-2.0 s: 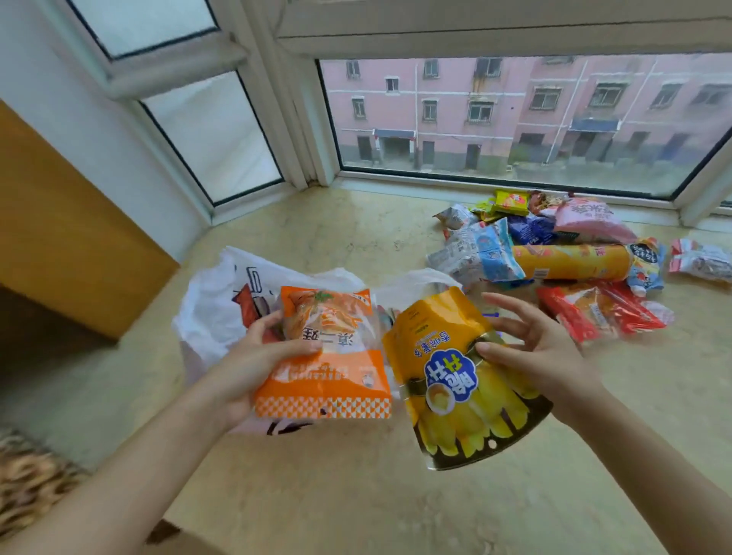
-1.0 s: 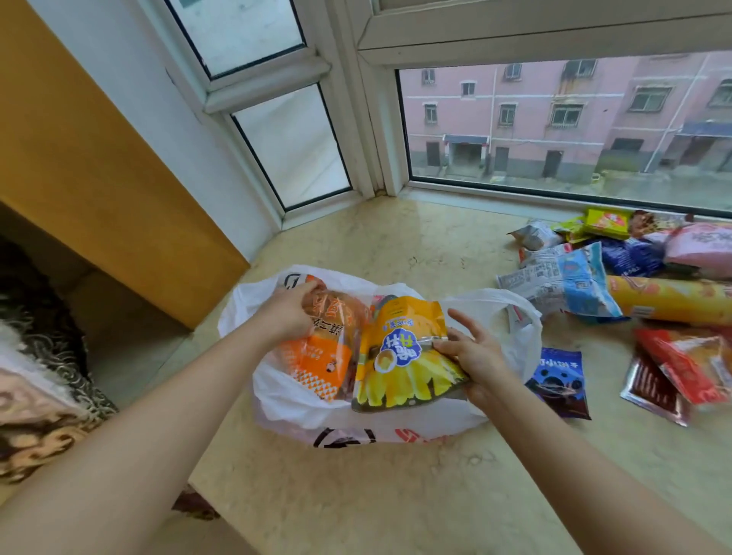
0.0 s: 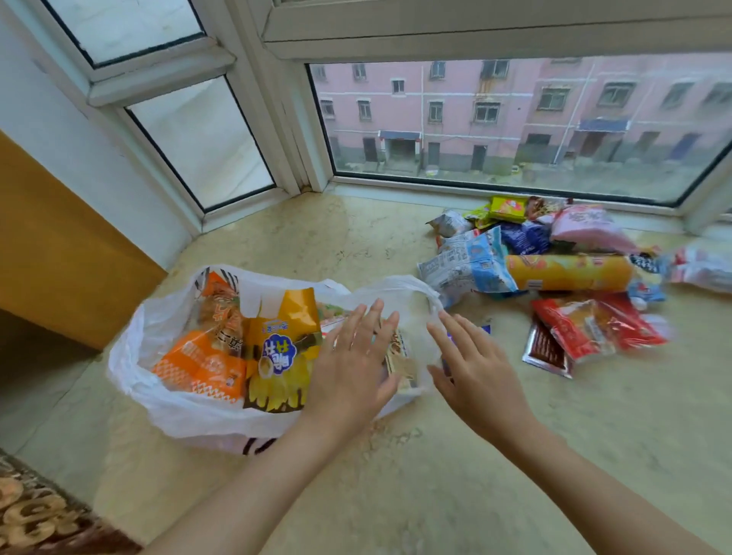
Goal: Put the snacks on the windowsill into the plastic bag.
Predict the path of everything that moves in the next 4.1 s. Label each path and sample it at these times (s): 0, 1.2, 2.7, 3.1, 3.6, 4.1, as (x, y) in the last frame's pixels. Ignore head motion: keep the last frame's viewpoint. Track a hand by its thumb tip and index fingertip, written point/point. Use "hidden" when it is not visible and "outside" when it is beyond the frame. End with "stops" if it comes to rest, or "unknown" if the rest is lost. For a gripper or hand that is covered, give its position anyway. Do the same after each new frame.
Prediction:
blue cocoa biscuit packet with small brown sachet: (485, 330) (539, 350) (500, 372) (447, 369) (334, 357) (265, 343)
red snack packet: (597, 324) (597, 324) (575, 348) (537, 386) (445, 356) (388, 373)
left hand: (399, 372)/(390, 313) (537, 340)/(529, 336) (519, 358)/(485, 339) (463, 353)/(444, 334) (349, 337)/(327, 316) (269, 332)/(246, 296)
right hand: (432, 364)/(435, 324) (570, 350)/(572, 330) (594, 359)/(629, 370) (565, 410)/(597, 379) (479, 396)/(490, 344) (408, 390)/(401, 371)

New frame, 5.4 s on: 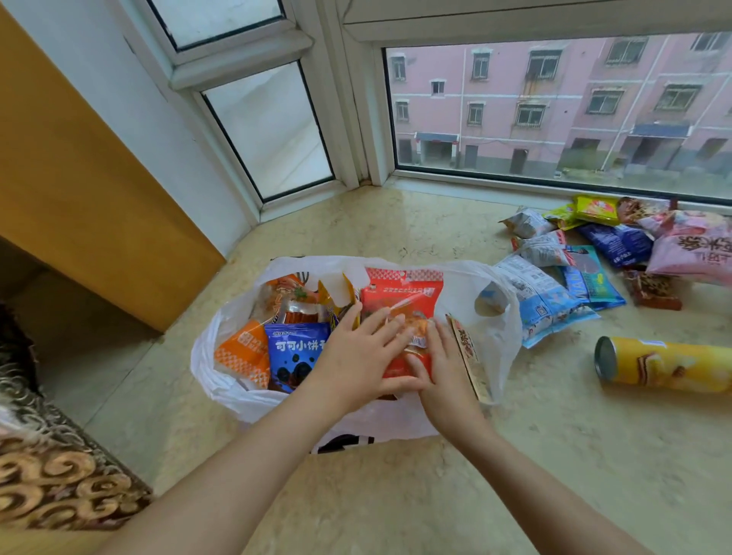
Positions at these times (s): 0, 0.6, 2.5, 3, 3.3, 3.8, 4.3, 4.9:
red snack packet: (400, 315) (414, 320) (462, 329) stops
yellow chip can: (669, 365) (669, 365) (694, 357) (699, 361) (719, 383) outside (603, 481) (462, 447)
light blue and white snack bag: (541, 298) (541, 298) (541, 298) (541, 298) (564, 314) (607, 345) (483, 350) (379, 294)
left hand: (426, 380)/(417, 323) (437, 353)/(441, 308) (615, 452)/(622, 380) unknown
right hand: (408, 352)/(427, 316) (517, 312)/(502, 261) (690, 410)/(656, 348) (689, 377)/(654, 323) (725, 417)/(687, 360) outside (607, 520)/(576, 439) (471, 490)/(425, 418)

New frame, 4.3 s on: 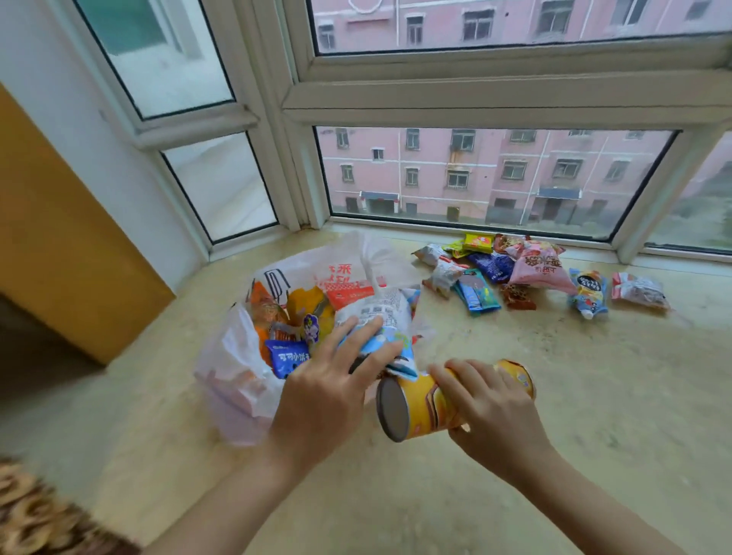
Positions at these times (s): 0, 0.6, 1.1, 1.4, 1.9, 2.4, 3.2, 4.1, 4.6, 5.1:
yellow chip can: (455, 399) (365, 392) (334, 325) (337, 298) (331, 287) (330, 288) (367, 293) stops
light blue and white snack bag: (381, 328) (310, 305) (301, 302) (288, 300) (287, 312) (276, 314) stops
small white packet with red edges: (446, 275) (446, 275) (446, 275) (446, 275) (446, 275) (446, 275) (446, 275) (446, 275) (448, 268) (445, 302)
left hand: (370, 361)/(394, 336) (293, 358)/(316, 339) (281, 336)/(289, 288) (285, 328)/(287, 284) (303, 308)/(283, 248) (344, 324)/(332, 295) (406, 321)/(389, 268) (474, 306)/(457, 273) (453, 279)/(449, 262) (460, 309)/(448, 295)
right hand: (459, 426)/(433, 370) (371, 420)/(335, 368) (337, 346)/(311, 309) (346, 306)/(317, 273) (327, 310)/(325, 263) (332, 299)/(326, 284) (416, 338)/(404, 305) (508, 333)/(506, 316) (460, 297)/(468, 290) (474, 321)/(478, 317)

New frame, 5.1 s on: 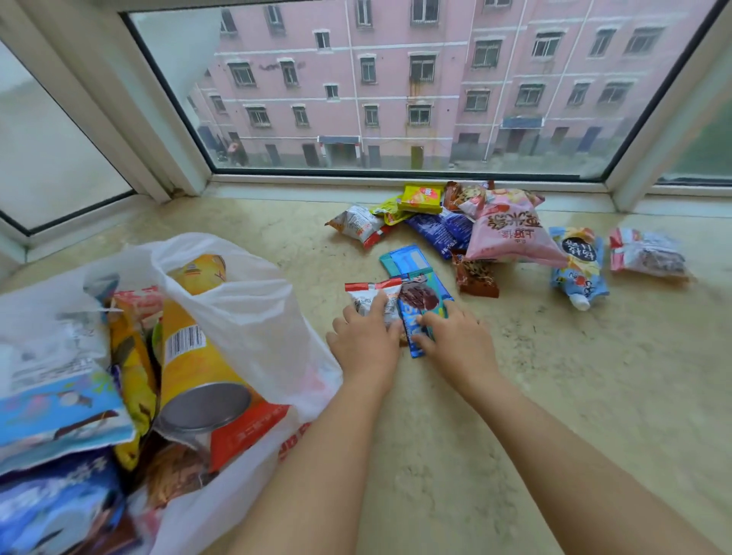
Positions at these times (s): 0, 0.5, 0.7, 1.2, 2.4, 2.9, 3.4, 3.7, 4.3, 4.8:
small white packet with red edges: (374, 300) (371, 302) (377, 307) (416, 353) outside (54, 375) (77, 512) stops
teal and blue wafer packets: (417, 295) (412, 297) (417, 299) (486, 386) (81, 526) (147, 374) (135, 361) stops
left hand: (394, 314)/(378, 290) (384, 311)/(368, 283) (390, 320)/(362, 281) (440, 378)/(375, 315) outside (21, 396)/outside (120, 404)/(108, 338) (349, 441)/(356, 365) (409, 267)/(395, 227) (416, 231)/(417, 189)
right hand: (416, 330)/(423, 318) (400, 305)/(414, 263) (414, 307)/(424, 258) (479, 390)/(480, 366) outside/(0, 492) (37, 377)/(99, 310) (188, 412)/(159, 348) (418, 430)/(413, 362) (464, 324)/(465, 303) (449, 287)/(456, 265)

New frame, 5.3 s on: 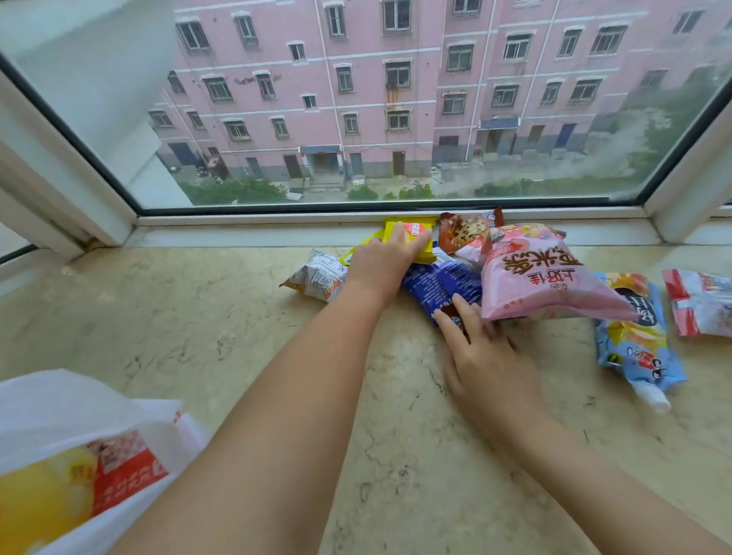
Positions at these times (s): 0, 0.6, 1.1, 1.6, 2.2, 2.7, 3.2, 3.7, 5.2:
yellow Nabati wafer packets: (406, 241) (382, 361) outside outside outside hidden hidden outside outside
small brown cookie packet: hidden (511, 420) outside outside outside outside hidden outside outside
dark blue snack packet: (441, 287) (446, 390) outside outside outside outside outside outside outside
left hand: (386, 259)/(427, 222) (370, 393)/(400, 333) outside outside outside unknown
right hand: (457, 365)/(449, 318) (487, 489)/(479, 431) outside outside outside unknown

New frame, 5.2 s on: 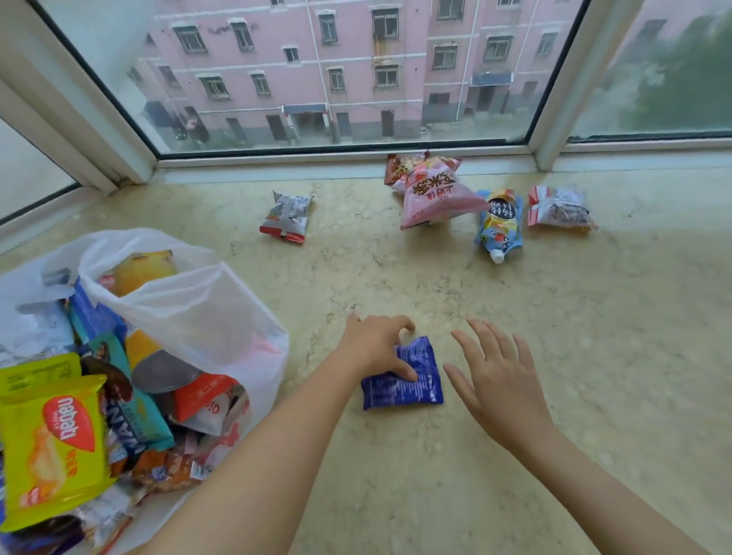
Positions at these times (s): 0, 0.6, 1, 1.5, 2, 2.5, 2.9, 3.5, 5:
dark blue snack packet: (403, 375) (366, 296) (361, 288) (351, 288) (336, 319) (204, 481) outside outside outside
pink snack bag: (436, 192) (436, 192) (438, 194) (415, 204) (405, 258) (323, 416) (98, 506) (35, 394) (47, 353)
white plastic bag: (126, 389) (126, 389) (126, 389) (126, 389) (126, 389) (126, 389) (126, 389) (126, 389) outside
left hand: (423, 374)/(415, 325) (372, 292)/(358, 274) (363, 279)/(349, 267) (352, 276)/(339, 266) (339, 315)/(318, 290) (197, 486)/(172, 436) outside outside (111, 387)/(36, 294)
right hand: (450, 358)/(462, 339) (462, 162)/(479, 165) (436, 168)/(462, 190) (416, 195)/(422, 208) (413, 258)/(400, 255) (310, 490)/(329, 388) outside/(81, 455) (9, 420)/outside outside

